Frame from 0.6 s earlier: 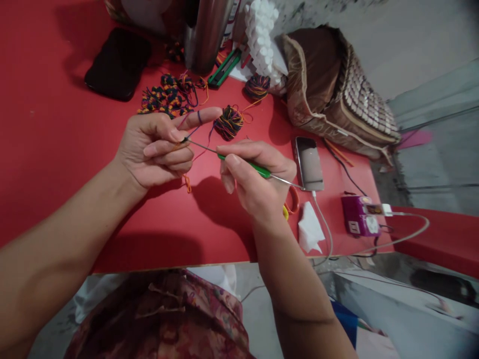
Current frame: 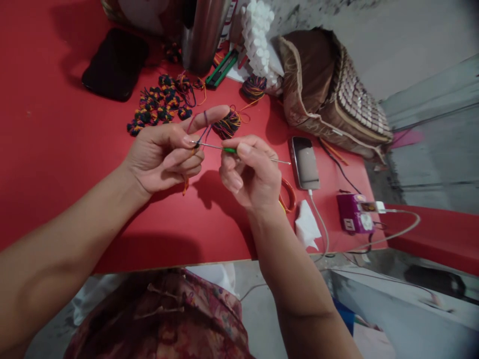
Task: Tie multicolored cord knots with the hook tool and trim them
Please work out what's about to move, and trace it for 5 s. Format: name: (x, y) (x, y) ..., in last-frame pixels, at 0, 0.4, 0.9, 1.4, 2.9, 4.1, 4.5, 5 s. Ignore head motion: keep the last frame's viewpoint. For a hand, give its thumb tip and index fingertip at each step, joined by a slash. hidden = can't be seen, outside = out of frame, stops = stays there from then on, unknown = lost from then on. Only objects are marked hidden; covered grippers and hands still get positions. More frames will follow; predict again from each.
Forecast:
green-handled crochet hook: (238, 152) (249, 162) (249, 166) (250, 159) (244, 164) (246, 172) (237, 169) (246, 155)
multicolored cord with knot: (196, 145) (209, 148) (212, 149) (211, 146) (206, 146) (208, 140) (206, 138) (207, 136)
left hand: (194, 142)/(226, 113) (215, 151)/(234, 116) (208, 152)/(232, 107) (206, 144)/(221, 119) (209, 143)/(220, 110) (225, 143)/(216, 94) (231, 137)/(217, 82) (210, 142)/(218, 97)
right hand: (238, 139)/(224, 146) (219, 148)/(222, 142) (218, 151)/(216, 147) (218, 143)/(214, 140) (212, 146)/(211, 145) (224, 150)/(209, 145) (218, 149)/(208, 143) (228, 138)/(218, 130)

